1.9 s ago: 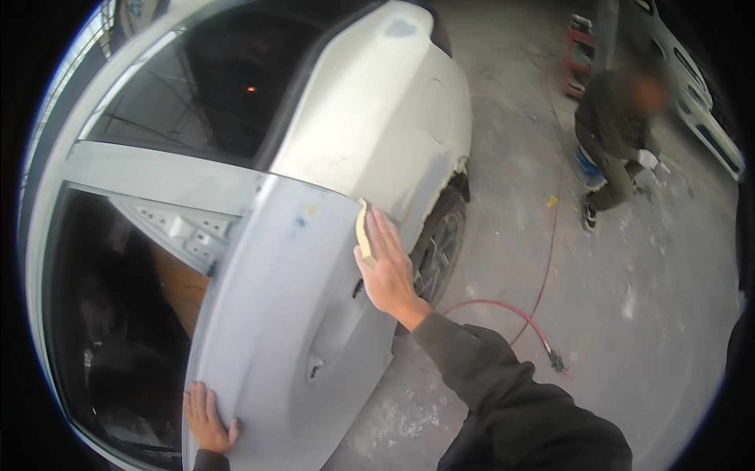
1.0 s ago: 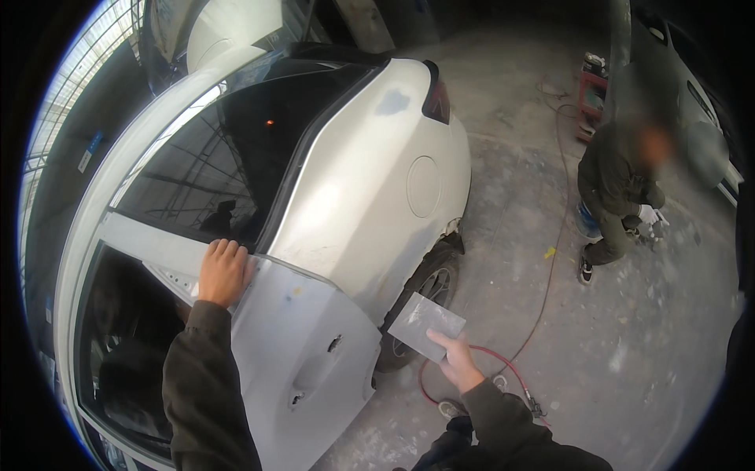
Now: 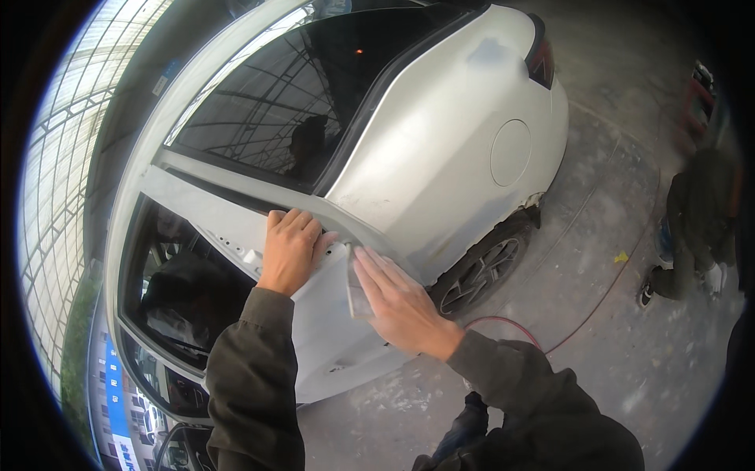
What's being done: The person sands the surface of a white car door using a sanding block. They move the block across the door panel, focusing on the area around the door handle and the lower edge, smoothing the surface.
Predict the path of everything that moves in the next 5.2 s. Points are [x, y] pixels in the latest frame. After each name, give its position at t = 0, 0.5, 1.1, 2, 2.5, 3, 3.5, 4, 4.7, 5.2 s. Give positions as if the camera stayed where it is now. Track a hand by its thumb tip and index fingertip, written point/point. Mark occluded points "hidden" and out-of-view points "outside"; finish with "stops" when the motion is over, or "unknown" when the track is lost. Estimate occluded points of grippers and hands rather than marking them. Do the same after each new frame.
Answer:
yellow and gray sanding sponge: [359, 283] [356, 263] [416, 315] [435, 353] [407, 360] [421, 345] [449, 325] [358, 345] [345, 322] [322, 323]
gray primed car door: [304, 356] [308, 348] [306, 343] [307, 341] [333, 342] [328, 337] [304, 341] [280, 334] [289, 328] [289, 328]
left hand: [332, 237]/[315, 238] [324, 227]/[313, 227] [297, 208]/[283, 213] [258, 194]/[244, 214] [277, 209]/[264, 237] [295, 215]/[286, 240] [299, 209]/[292, 214] [273, 291]/[270, 257] [282, 283]/[277, 252] [281, 284]/[275, 251]
right hand: [373, 300]/[360, 258] [353, 281]/[351, 244] [412, 334]/[425, 310] [437, 370]/[437, 366] [415, 365]/[416, 360] [415, 358]/[430, 325] [443, 342]/[453, 317] [371, 352]/[362, 336] [340, 334]/[349, 317] [313, 334]/[329, 314]

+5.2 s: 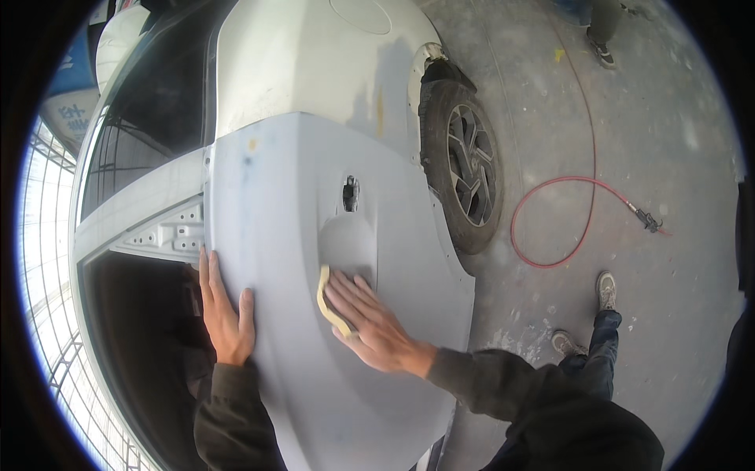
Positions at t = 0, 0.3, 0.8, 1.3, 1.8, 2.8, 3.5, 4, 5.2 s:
yellow and gray sanding sponge: [329, 303] [327, 307] [321, 270] [421, 245] [362, 229] [355, 226] [349, 238] [357, 237] [366, 304]
right hand: [331, 328]/[326, 283] [326, 327]/[321, 277] [317, 307]/[317, 255] [431, 238]/[421, 227] [354, 215]/[358, 210] [340, 222]/[352, 210] [336, 224]/[339, 223] [340, 225]/[349, 223] [372, 327]/[351, 288]

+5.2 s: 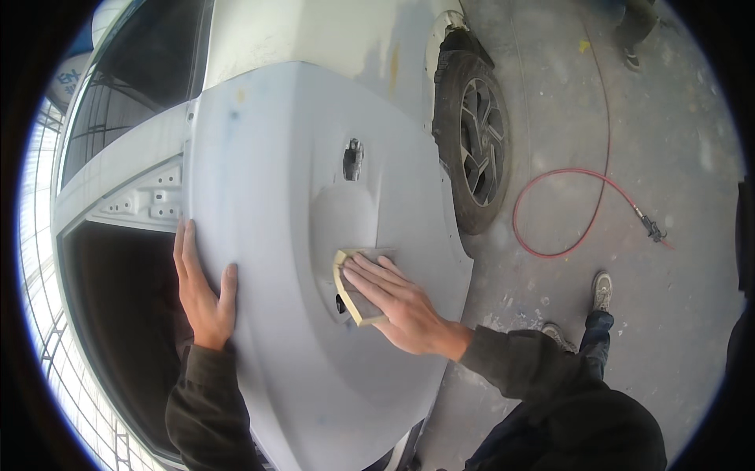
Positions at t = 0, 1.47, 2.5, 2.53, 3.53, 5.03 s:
yellow and gray sanding sponge: [361, 284] [378, 226] [379, 282] [377, 282] [368, 298] [315, 312]
right hand: [366, 309]/[346, 266] [399, 253]/[366, 225] [378, 255]/[388, 246] [374, 256]/[387, 249] [363, 280]/[384, 290] [308, 354]/[321, 297]

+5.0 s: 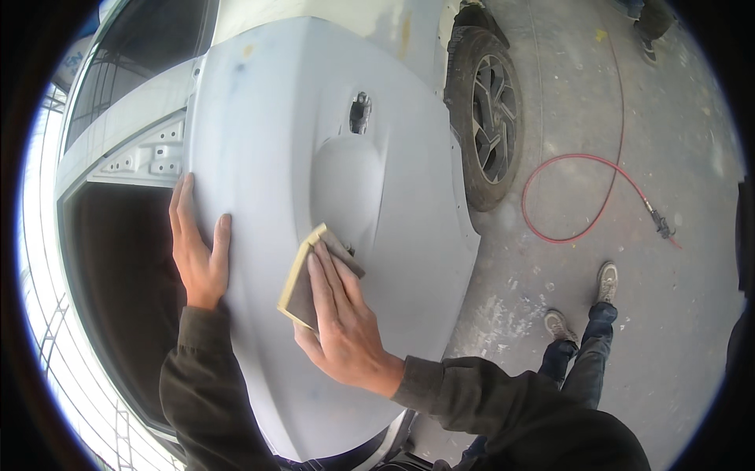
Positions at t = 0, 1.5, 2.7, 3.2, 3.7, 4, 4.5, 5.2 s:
yellow and gray sanding sponge: [313, 274] [426, 295] [393, 263] [408, 180] [394, 160] [373, 207] [426, 214] [531, 255]
left hand: [221, 216]/[189, 176] [220, 214]/[187, 175] [227, 212]/[193, 174] [227, 229]/[193, 183] [230, 236]/[195, 192] [234, 229]/[198, 187] [236, 236]/[199, 187] [342, 175]/[261, 125]
right hand: [303, 319]/[319, 257] [442, 298]/[433, 285] [378, 248]/[382, 244] [387, 156]/[398, 158] [371, 142]/[381, 141] [359, 195]/[367, 191] [401, 206]/[411, 201] [533, 250]/[532, 245]

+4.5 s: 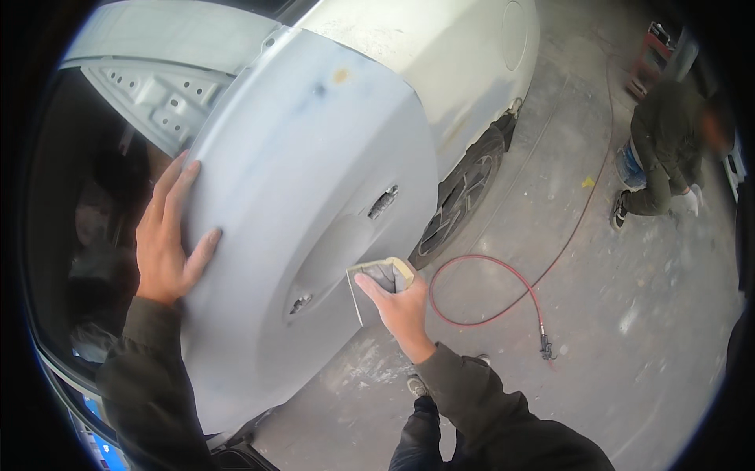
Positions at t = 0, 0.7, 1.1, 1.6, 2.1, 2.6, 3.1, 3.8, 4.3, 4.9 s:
yellow and gray sanding sponge: [376, 286] [436, 342] [481, 203] [403, 140] [412, 177] [384, 212] [400, 205] [388, 214] [404, 225] [372, 260]
left hand: [206, 232]/[191, 159] [331, 227]/[296, 148] [287, 264]/[262, 225] [261, 284]/[230, 278] [302, 277]/[271, 288] [323, 283]/[304, 279] [346, 250]/[344, 230] [336, 266]/[333, 249] [324, 280]/[298, 281] [339, 286]/[312, 288]
right hand: [360, 270]/[368, 267] [440, 341]/[439, 334] [488, 220]/[479, 193] [405, 169]/[376, 162] [403, 195]/[388, 183] [389, 227]/[366, 221] [401, 224]/[378, 220] [386, 234]/[362, 231] [410, 238]/[394, 233] [383, 273]/[361, 269]

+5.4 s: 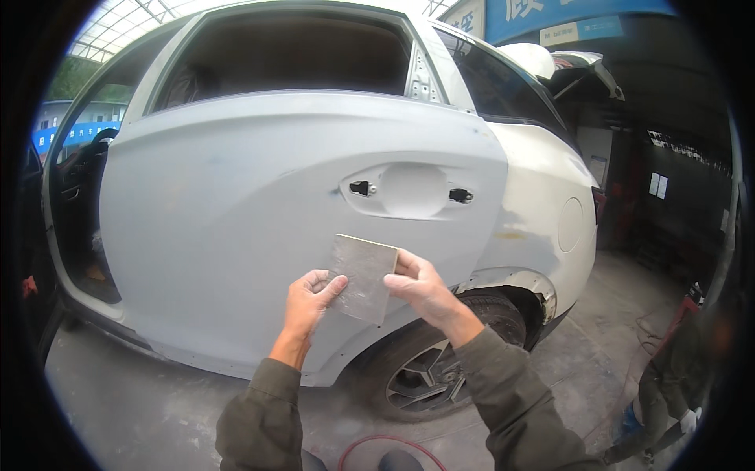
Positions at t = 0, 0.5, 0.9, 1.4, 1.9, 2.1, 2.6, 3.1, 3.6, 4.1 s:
yellow and gray sanding sponge: [360, 277] [492, 172] [457, 171] [457, 171] [461, 179] [459, 175] [458, 171] [464, 181] [465, 192] [457, 183]
left hand: [351, 280]/[346, 279] [328, 246]/[325, 216] [325, 252]/[326, 219] stops
right hand: [383, 272]/[372, 254] [489, 169]/[491, 158] [446, 178]/[457, 169] [447, 179]/[459, 173] [448, 179]/[460, 173] [447, 177]/[459, 171] [445, 178]/[458, 173] [448, 178]/[461, 173] [460, 182]/[467, 175] [449, 176]/[455, 172]

